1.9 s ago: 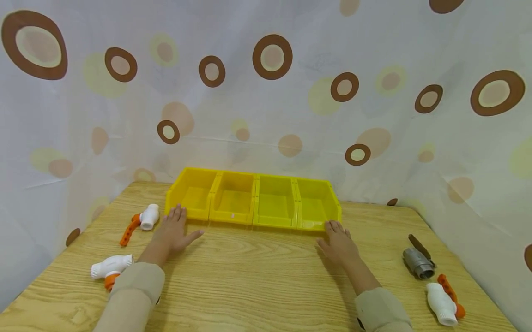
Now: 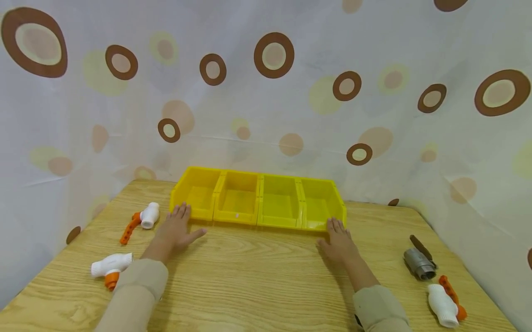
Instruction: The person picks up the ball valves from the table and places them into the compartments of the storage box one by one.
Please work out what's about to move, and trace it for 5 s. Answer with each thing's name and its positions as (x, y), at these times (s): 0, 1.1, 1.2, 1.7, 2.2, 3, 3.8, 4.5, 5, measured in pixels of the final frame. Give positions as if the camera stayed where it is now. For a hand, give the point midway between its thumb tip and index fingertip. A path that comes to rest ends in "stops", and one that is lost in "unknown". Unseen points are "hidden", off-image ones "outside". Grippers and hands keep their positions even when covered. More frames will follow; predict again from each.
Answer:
yellow four-compartment storage box: (258, 198) (264, 199) (265, 199) (267, 200) (269, 201) (272, 202) stops

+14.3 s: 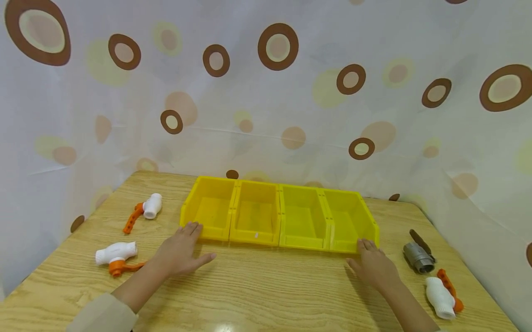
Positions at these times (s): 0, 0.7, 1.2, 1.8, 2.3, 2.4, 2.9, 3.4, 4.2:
left hand: (216, 237) (215, 237) (214, 234) (217, 226) (210, 218) (208, 216) stops

